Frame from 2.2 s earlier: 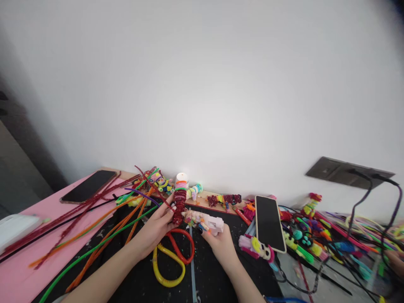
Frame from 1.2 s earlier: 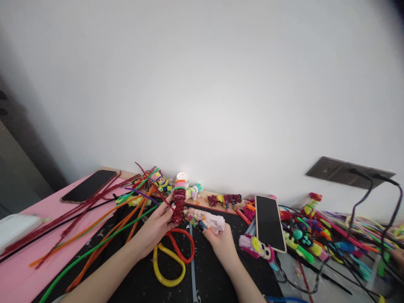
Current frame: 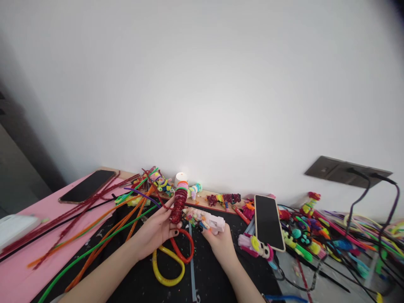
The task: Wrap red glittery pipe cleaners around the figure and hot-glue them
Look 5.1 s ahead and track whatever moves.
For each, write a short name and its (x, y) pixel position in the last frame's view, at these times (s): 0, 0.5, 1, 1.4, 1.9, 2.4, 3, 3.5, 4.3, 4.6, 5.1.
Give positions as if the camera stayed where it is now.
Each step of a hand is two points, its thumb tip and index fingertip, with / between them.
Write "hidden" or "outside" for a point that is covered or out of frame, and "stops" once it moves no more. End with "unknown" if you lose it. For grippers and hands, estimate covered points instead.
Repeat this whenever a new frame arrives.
red-wrapped pipe cleaner figure with striped top: (179, 203) (180, 203) (180, 203) (179, 203) (175, 201) (179, 202) (188, 214) (189, 217) (189, 218) (188, 218) (190, 222)
red glittery pipe cleaner: (157, 190) (156, 190) (157, 189) (156, 189) (154, 188) (146, 182) (233, 194) (236, 204) (225, 217) (225, 221) (225, 222)
left hand: (175, 209)/(176, 194) (175, 209)/(177, 195) (174, 208)/(177, 195) (174, 208)/(177, 194) (171, 204)/(174, 192) (179, 209)/(172, 188) (188, 223)/(183, 198) (187, 225)/(189, 203) (183, 228)/(190, 206) (184, 228)/(191, 206) (185, 231)/(193, 210)
right hand: (201, 228)/(201, 223) (201, 230)/(199, 224) (203, 228)/(201, 223) (202, 230)/(198, 225) (211, 222)/(208, 211) (207, 226)/(209, 208) (203, 228)/(202, 235) (200, 227)/(201, 232) (197, 229)/(200, 234) (195, 230)/(199, 237) (193, 233)/(197, 238)

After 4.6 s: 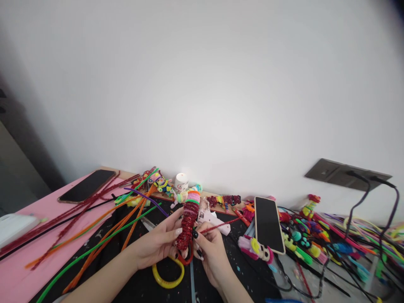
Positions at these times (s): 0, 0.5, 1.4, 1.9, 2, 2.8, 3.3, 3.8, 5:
red glittery pipe cleaner: (225, 223) (225, 224) (230, 220) (234, 219) (235, 219) (238, 217) (238, 217) (237, 217) (228, 217)
left hand: (184, 229)/(191, 208) (185, 232)/(194, 211) (187, 226)/(192, 207) (187, 226)/(191, 206) (187, 225)/(189, 204) (187, 227)/(188, 201) stops
right hand: (195, 232)/(199, 239) (193, 235)/(197, 240) (198, 228)/(201, 231) stops

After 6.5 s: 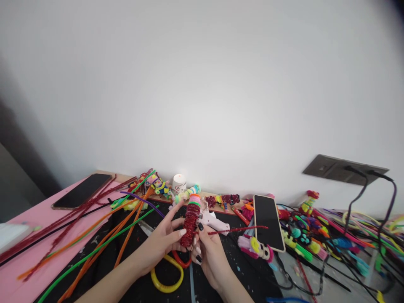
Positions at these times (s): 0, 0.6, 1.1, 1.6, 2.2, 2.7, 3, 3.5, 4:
red-wrapped pipe cleaner figure with striped top: (191, 221) (191, 220) (190, 219) (190, 220) (188, 217) (186, 215) (176, 204) stops
red glittery pipe cleaner: (234, 230) (233, 229) (239, 232) (240, 234) (240, 241) (202, 271) (135, 173) (114, 187) (116, 184)
left hand: (188, 227)/(183, 200) (187, 229)/(180, 199) (188, 232)/(178, 199) (189, 231)/(177, 199) (188, 230)/(176, 197) (185, 227)/(174, 197) (179, 213)/(167, 191) stops
right hand: (201, 225)/(197, 241) (203, 225)/(199, 238) (201, 225)/(196, 239) (199, 227)/(195, 240) (197, 228)/(197, 246) (192, 241)/(188, 246) (213, 231)/(210, 212) (209, 223)/(206, 214) (202, 228)/(201, 220)

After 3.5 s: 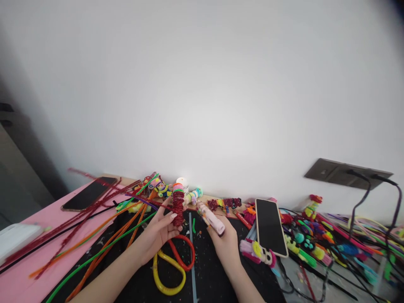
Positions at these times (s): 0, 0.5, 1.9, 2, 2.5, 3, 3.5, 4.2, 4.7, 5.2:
red-wrapped pipe cleaner figure with striped top: (178, 205) (179, 207) (180, 208) (180, 208) (179, 207) (176, 205) (178, 205) (189, 218) (191, 221) (192, 223)
red glittery pipe cleaner: (120, 190) (122, 187) (122, 187) (124, 186) (122, 183) (116, 181) (129, 195) (240, 270) (244, 268) (243, 271)
left hand: (176, 215)/(171, 196) (178, 216)/(171, 197) (180, 217)/(172, 197) (179, 216)/(172, 196) (177, 216)/(173, 196) (175, 214)/(171, 194) (179, 216)/(166, 192) (187, 230)/(181, 201) (189, 232)/(184, 202) (188, 234)/(193, 212)
right hand: (211, 226)/(208, 218) (203, 231)/(203, 223) (202, 231)/(200, 223) (202, 230)/(200, 223) (203, 230)/(201, 224) (206, 229)/(203, 224) (213, 234)/(210, 214) (204, 236)/(205, 251) stops

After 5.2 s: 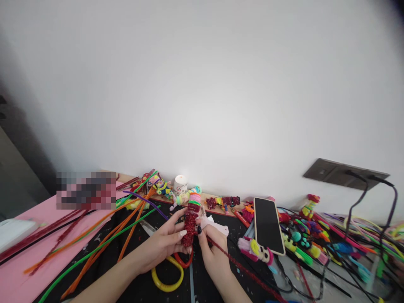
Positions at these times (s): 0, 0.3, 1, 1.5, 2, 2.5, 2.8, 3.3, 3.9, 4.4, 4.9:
red-wrapped pipe cleaner figure with striped top: (191, 221) (191, 221) (193, 221) (192, 221) (192, 220) (192, 221) (192, 221) (192, 221) (192, 221) (192, 219) (182, 206)
red glittery pipe cleaner: (242, 268) (241, 269) (239, 270) (239, 269) (240, 270) (240, 271) (240, 272) (239, 271) (239, 272) (237, 272) (217, 262)
left hand: (187, 231)/(192, 209) (187, 231)/(192, 210) (188, 232)/(191, 208) (186, 238)/(194, 215) (191, 240)/(194, 215) (191, 243)/(193, 217) (190, 236)/(192, 217) (190, 235)/(192, 217) (190, 235)/(191, 215) (191, 235)/(191, 214) (184, 219)/(178, 201)
right hand: (202, 230)/(203, 249) (201, 230)/(200, 247) (201, 231)/(201, 248) (199, 231)/(199, 247) (198, 232)/(200, 249) (197, 233)/(200, 250) (197, 233)/(200, 249) (197, 234)/(200, 250) (197, 234)/(199, 252) (197, 235)/(198, 252) (202, 240)/(194, 232)

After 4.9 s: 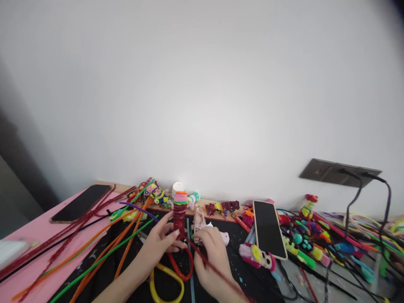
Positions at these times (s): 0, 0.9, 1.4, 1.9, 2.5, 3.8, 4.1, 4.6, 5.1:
red-wrapped pipe cleaner figure with striped top: (180, 215) (173, 209) (174, 210) (174, 210) (174, 210) (173, 211) (171, 208) (177, 214) (189, 226)
red glittery pipe cleaner: (218, 273) (140, 222) (147, 261) (210, 248) (190, 271) (165, 272) (165, 269) (206, 278) (241, 267)
left hand: (182, 229)/(176, 210) (174, 222)/(176, 208) (175, 223)/(172, 206) (175, 222)/(171, 205) (176, 222)/(171, 204) (175, 225)/(174, 206) (172, 222)/(171, 204) (180, 228)/(177, 208) (186, 246)/(189, 222)
right hand: (201, 251)/(193, 242) (207, 237)/(205, 235) (201, 245)/(203, 245) (202, 243)/(202, 244) (202, 243)/(204, 246) (204, 238)/(202, 237) (208, 235)/(204, 226) (199, 247)/(200, 230) (202, 237)/(207, 254)

